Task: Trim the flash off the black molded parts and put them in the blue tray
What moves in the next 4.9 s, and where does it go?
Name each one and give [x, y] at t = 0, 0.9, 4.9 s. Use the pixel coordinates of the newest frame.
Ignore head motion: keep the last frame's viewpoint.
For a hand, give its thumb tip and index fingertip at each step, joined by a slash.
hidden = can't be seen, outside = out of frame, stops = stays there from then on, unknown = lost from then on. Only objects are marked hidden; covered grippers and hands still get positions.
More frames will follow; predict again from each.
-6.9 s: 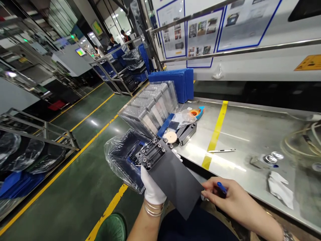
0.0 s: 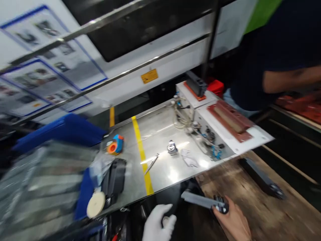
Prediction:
black molded plastic part: [206, 202] outside outside
slim silver trimming knife: [152, 163] [140, 180] outside
left hand: [179, 223]/[176, 205] outside outside
right hand: [214, 204]/[219, 197] [140, 182]/[145, 180] outside

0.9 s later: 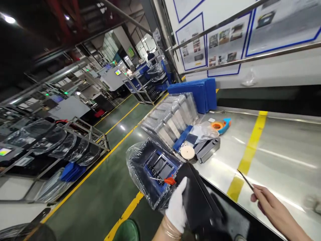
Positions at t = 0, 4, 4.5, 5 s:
black molded plastic part: [198, 201] outside [208, 231] [211, 231]
slim silver trimming knife: [249, 184] [243, 238] [235, 226] [238, 217]
left hand: [188, 180]/[199, 183] [212, 198]/[234, 211] [176, 199]/[203, 200] [182, 204]/[205, 200]
right hand: [250, 185]/[247, 188] outside/[246, 240] outside/[242, 231] [256, 232]/[239, 214]

